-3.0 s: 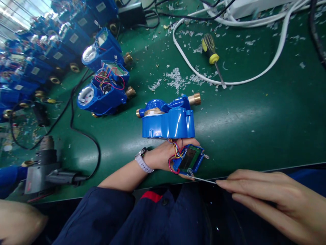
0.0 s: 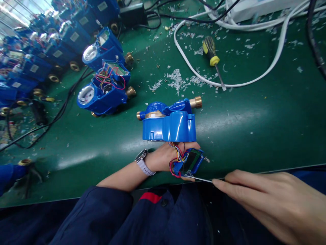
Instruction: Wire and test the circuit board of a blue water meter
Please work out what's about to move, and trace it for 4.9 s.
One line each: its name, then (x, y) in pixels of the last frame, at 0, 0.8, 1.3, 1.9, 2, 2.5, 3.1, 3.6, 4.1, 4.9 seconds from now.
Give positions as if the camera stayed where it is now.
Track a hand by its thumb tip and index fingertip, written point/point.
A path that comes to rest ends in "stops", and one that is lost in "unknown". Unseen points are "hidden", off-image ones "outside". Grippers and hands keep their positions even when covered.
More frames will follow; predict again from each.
long screwdriver with dark green handle: (220, 183) (219, 193) (219, 182) (219, 184) (217, 188) (214, 190) (211, 187) (209, 187) (209, 186) (215, 189)
left hand: (196, 168)/(200, 153) (196, 179)/(197, 151) (193, 182)/(199, 154) (196, 176)/(200, 155) (195, 172)/(199, 153) (193, 176)/(197, 151) (195, 171)/(197, 152) (193, 171)/(196, 147) (191, 176)/(196, 145) (193, 186)/(202, 152)
right hand: (247, 190)/(212, 186) (246, 201)/(214, 194) (235, 187)/(207, 186) (249, 193)/(213, 187) (252, 200)/(213, 189) (234, 197)/(206, 189) (217, 191)/(199, 183) (214, 188)/(196, 182) (208, 188)/(194, 183) (214, 192)/(194, 179)

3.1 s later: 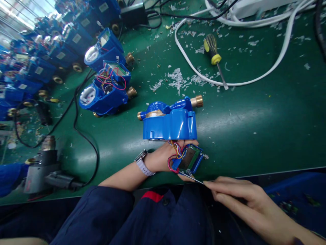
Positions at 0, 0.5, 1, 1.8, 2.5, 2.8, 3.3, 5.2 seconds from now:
long screwdriver with dark green handle: (212, 188) (209, 188) (210, 187) (216, 190) (216, 189) (217, 185) (220, 184) (222, 189)
left hand: (196, 172)/(198, 152) (194, 172)/(197, 148) (191, 177)/(197, 145) (194, 187)/(202, 152) (195, 187)/(202, 149) (198, 185)/(203, 146) (193, 189)/(203, 152) (195, 185)/(204, 151)
right hand: (217, 192)/(199, 184) (214, 190)/(196, 183) (208, 189)/(194, 184) (214, 193)/(195, 180) (216, 194)/(197, 183) (237, 195)/(203, 181) (230, 193)/(208, 179) (232, 199)/(210, 182)

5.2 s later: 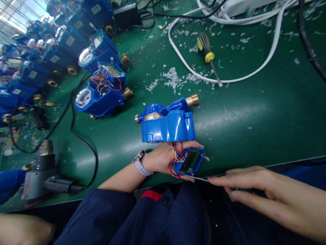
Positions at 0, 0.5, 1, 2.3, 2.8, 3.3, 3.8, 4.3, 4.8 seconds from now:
LCD circuit board in blue casing: (192, 161) (191, 160) (190, 159) (196, 169) (196, 168) (196, 169) (195, 169) (195, 166) (194, 166)
long screwdriver with dark green handle: (220, 184) (219, 189) (222, 197) hidden (229, 207) (230, 205) (228, 201) (224, 204) (229, 220)
left hand: (193, 181)/(202, 148) (197, 178)/(200, 148) (196, 178)/(197, 145) (202, 194)/(206, 158) (200, 189)/(205, 156) (200, 192)/(205, 157) (201, 191)/(205, 157) (199, 187)/(203, 154) (202, 192)/(202, 154)
right hand: (229, 193)/(208, 178) (228, 195)/(204, 184) (226, 194)/(202, 183) unknown

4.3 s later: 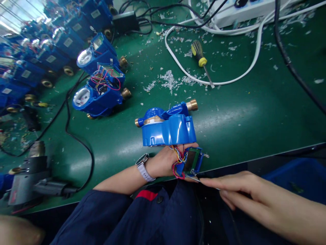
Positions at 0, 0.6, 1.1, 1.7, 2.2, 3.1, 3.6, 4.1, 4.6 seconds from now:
blue water meter body: (168, 127) (168, 127) (168, 127) (168, 127) (168, 127) (168, 127) (168, 127) (167, 127) (157, 107)
LCD circuit board in blue casing: (191, 161) (191, 161) (191, 159) (192, 168) (191, 174) (191, 179) (191, 176) (194, 170) (179, 136)
long screwdriver with dark green handle: (218, 189) (218, 196) (219, 191) (252, 165) (242, 121) (238, 119) (240, 122) (232, 117) (232, 117)
left hand: (195, 181)/(198, 150) (198, 184)/(198, 150) (198, 180)/(196, 147) (204, 202)/(199, 143) (200, 198)/(189, 146) (164, 165)/(205, 153) (168, 159)/(208, 153) (171, 151)/(216, 155) (160, 120)/(193, 132)
right hand: (219, 193)/(197, 181) (215, 197)/(192, 181) (225, 194)/(197, 182) (250, 175)/(229, 151) (241, 132)/(231, 116) (237, 128)/(231, 118) (235, 134)/(232, 121) (197, 138)/(190, 126) (180, 100)/(181, 107)

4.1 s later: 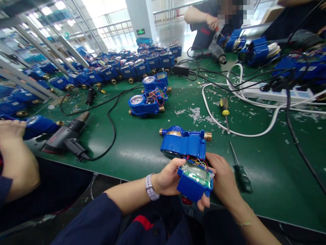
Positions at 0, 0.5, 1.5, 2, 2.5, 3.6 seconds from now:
blue water meter body: (184, 144) (181, 128) stops
LCD circuit board in blue casing: (196, 181) (191, 154) (191, 151) (195, 154) (196, 158) (194, 155)
left hand: (184, 158)/(216, 179) (182, 136)/(203, 156) (182, 141)/(195, 147) (186, 143)/(199, 150) (192, 158)/(197, 148) (196, 166)/(196, 144)
right hand: (203, 165)/(201, 153) (200, 130)/(198, 136) (204, 131)/(199, 134) (198, 160)/(202, 148) (205, 159)/(202, 151) (206, 154)/(201, 145)

